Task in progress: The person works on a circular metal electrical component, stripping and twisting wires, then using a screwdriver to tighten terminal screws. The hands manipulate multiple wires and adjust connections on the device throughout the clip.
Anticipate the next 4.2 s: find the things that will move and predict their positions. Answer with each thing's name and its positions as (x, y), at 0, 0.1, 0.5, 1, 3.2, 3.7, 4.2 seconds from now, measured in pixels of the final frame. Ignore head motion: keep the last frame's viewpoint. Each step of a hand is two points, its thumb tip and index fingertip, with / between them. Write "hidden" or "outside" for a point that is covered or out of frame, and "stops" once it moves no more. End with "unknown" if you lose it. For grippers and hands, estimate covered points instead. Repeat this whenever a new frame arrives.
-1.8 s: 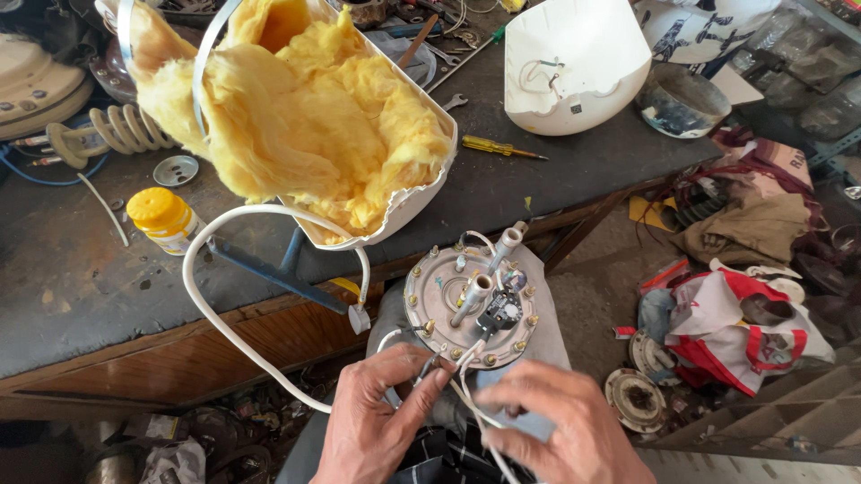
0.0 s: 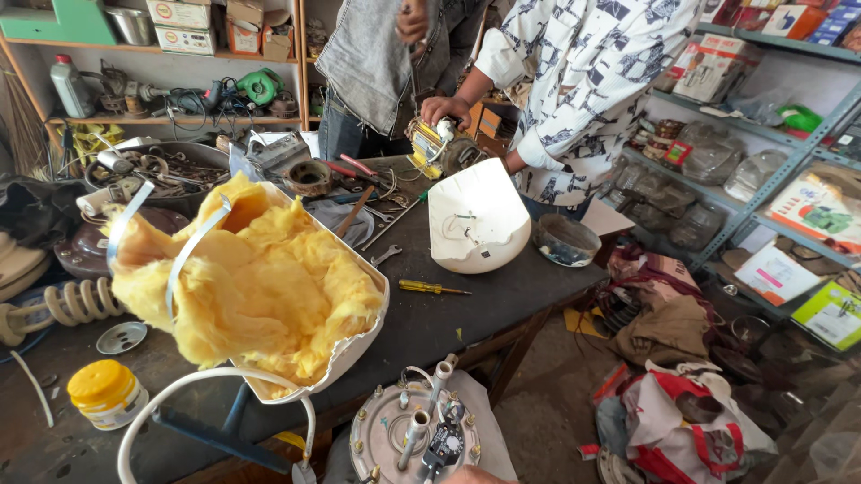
white wire with green-sleeved indicator lamp: (460, 227) (460, 227) (460, 227) (460, 227) (468, 192) (532, 373) outside

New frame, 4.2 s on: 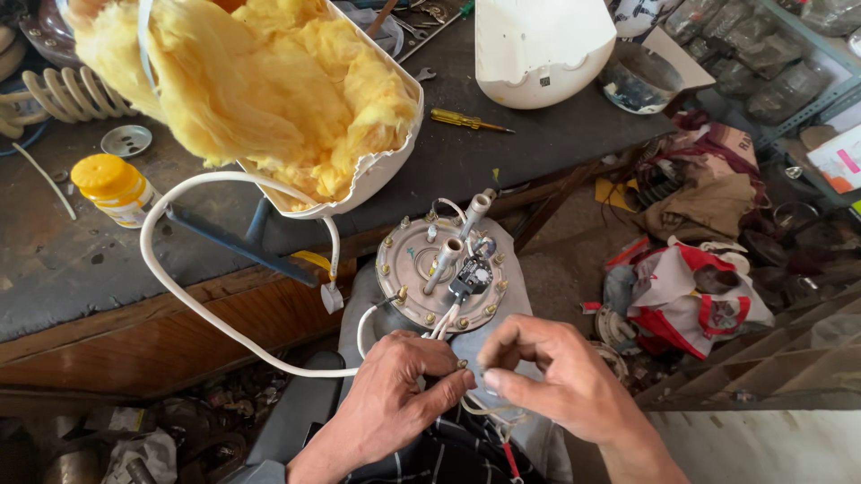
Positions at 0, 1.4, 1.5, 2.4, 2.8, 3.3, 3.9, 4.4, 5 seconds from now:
white wire with green-sleeved indicator lamp: (482, 410) (461, 403) (458, 406) (430, 383) (427, 375) (426, 381) (414, 363) stops
cream wire with red-sleeved indicator lamp: (507, 441) (491, 431) (489, 429) hidden hidden (470, 403) (469, 405) (468, 404) (474, 408)
left hand: (476, 381)/(447, 396) (446, 386)/(443, 409) (443, 392)/(442, 412) (434, 386)/(430, 411) (434, 380)/(429, 406) (424, 370)/(426, 397) (400, 335)/(417, 369) (401, 340)/(418, 370) (398, 334)/(415, 357)
right hand: (495, 382)/(491, 368) (488, 311)/(480, 299) (503, 255)/(494, 234) (471, 259)/(443, 246) (469, 259)/(439, 224) (467, 255)/(438, 226) (465, 260)/(436, 230) stops

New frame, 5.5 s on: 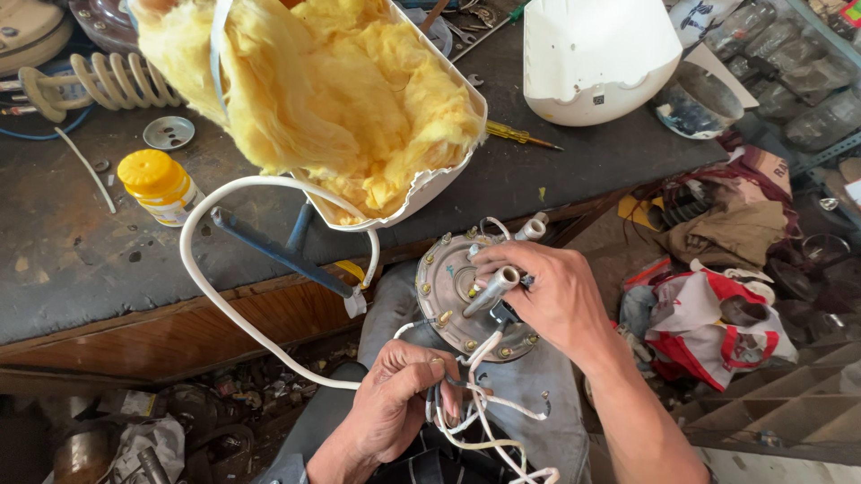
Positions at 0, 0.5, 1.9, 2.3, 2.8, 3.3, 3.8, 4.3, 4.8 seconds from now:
white wire with green-sleeved indicator lamp: (460, 418) (460, 419) (460, 423) (461, 426) (464, 427) (466, 434) (468, 443) (466, 446) (473, 444)
cream wire with red-sleeved indicator lamp: (513, 454) (514, 455) (518, 455) (520, 457) (521, 458) (526, 474) (535, 482) (535, 479) (537, 469)
small brass screw: hidden hidden hidden hidden hidden (468, 375) (480, 380) (485, 384) (494, 388)
left hand: (439, 366)/(454, 386) (441, 369)/(451, 397) (446, 371)/(456, 408) (452, 377)/(460, 411) (454, 376)/(463, 410) (466, 388)/(476, 412) (482, 392)/(492, 414) (486, 395)/(498, 414) (498, 409)/(503, 413)
right hand: (499, 287)/(481, 254) (504, 286)/(494, 267) (502, 292)/(484, 266) (503, 285)/(489, 267) (533, 271)/(517, 250) (490, 386)/(486, 367) (500, 391)/(494, 368) (500, 393)/(497, 370) (512, 399)/(507, 381)

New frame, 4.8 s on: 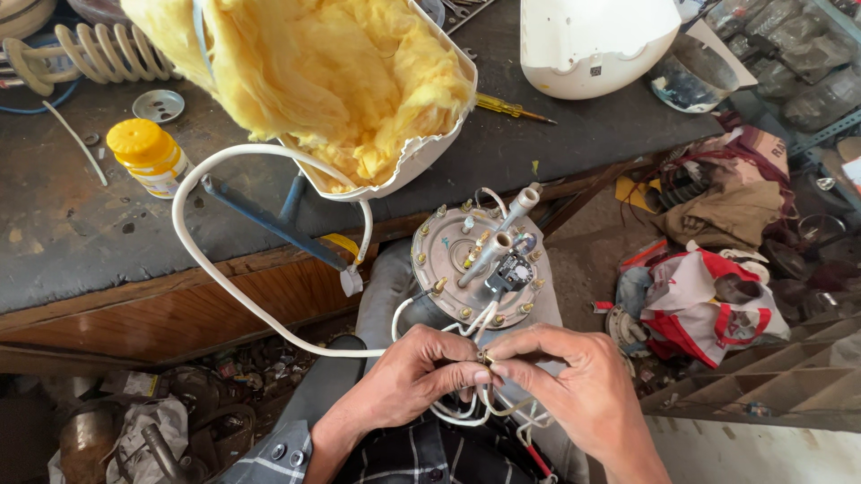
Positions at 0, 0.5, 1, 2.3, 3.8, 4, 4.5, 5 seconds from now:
white wire with green-sleeved indicator lamp: (464, 411) (461, 415) (465, 405) (509, 405) (517, 417) stops
cream wire with red-sleeved indicator lamp: (527, 434) (529, 438) (534, 442) (552, 440) hidden hidden hidden hidden
thick white power cord: (178, 221) (178, 217) (181, 216) (198, 212) stops
small brass screw: (486, 359) (490, 365) (520, 363) (525, 372) (516, 381) stops
left hand: (489, 377)/(494, 382) (491, 380)/(490, 388) (488, 379)/(494, 390) (513, 406)/(528, 399) (523, 418)/(505, 416) (524, 415)/(509, 412) (522, 415)/(501, 410) (523, 420)/(515, 412)
right hand: (503, 369)/(499, 352) (506, 377)/(503, 361) (527, 376)/(531, 358) (537, 383)/(528, 364) (526, 387)/(527, 365) (524, 387)/(526, 361) (526, 385)/(531, 351) (523, 386)/(520, 356)

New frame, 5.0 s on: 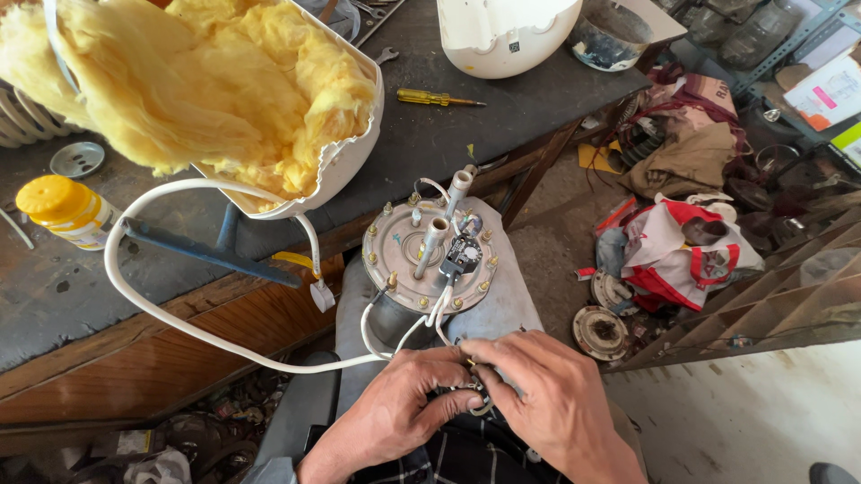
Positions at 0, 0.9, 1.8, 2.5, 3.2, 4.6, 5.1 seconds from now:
white wire with green-sleeved indicator lamp: (480, 401) (481, 405) (482, 392) (468, 405) (465, 399) (468, 414) (469, 416)
cream wire with red-sleeved indicator lamp: hidden (514, 439) (508, 416) (507, 438) (506, 433) (502, 421) (504, 422)
small brass screw: (471, 362) (472, 367) (506, 352) (471, 371) (470, 368) (481, 380) (485, 379)
left hand: (481, 401)/(476, 395) (484, 405)/(475, 410) (474, 382)/(489, 376) (472, 381)/(472, 404) (469, 383)/(473, 385) (478, 396)/(469, 398) (477, 401)/(465, 400)
right hand: (483, 369)/(472, 340) (481, 370)/(471, 347) (515, 358)/(513, 343) (482, 378)/(478, 365) (486, 377)/(481, 361) (491, 388)/(492, 374) (501, 391)/(495, 377)

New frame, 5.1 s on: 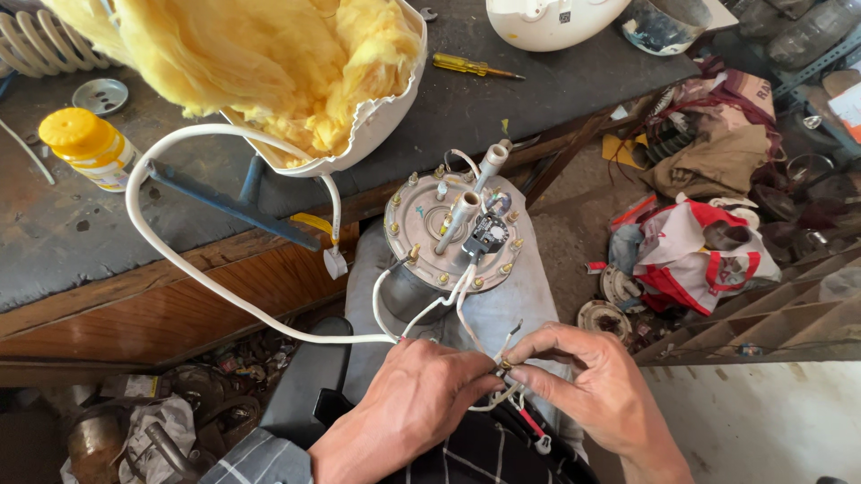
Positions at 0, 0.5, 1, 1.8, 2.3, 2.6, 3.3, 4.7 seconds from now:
white wire with green-sleeved indicator lamp: (487, 399) (495, 390) (494, 393) (497, 396) (497, 398) (499, 386) (469, 372) (506, 239)
cream wire with red-sleeved indicator lamp: (521, 409) (525, 406) (523, 405) (525, 407) (532, 408) (559, 405) (581, 413) (605, 171)
thick white power cord: (132, 202) (132, 200) (131, 199) (128, 198) (136, 196) (132, 203) (127, 206) (113, 194)
left hand: (497, 386)/(484, 383) (486, 390)/(482, 378) (472, 397)/(481, 376) (467, 403)/(467, 388) (464, 391)/(469, 379) (455, 375)/(463, 360) (467, 336)/(457, 326) (447, 176)/(475, 108)
right hand: (518, 378)/(513, 362) (516, 371)/(513, 351) (515, 375)/(510, 357) (509, 374)/(498, 354) (500, 376)/(496, 361) (501, 354)/(492, 339) (499, 354)/(493, 307) (478, 187)/(473, 165)

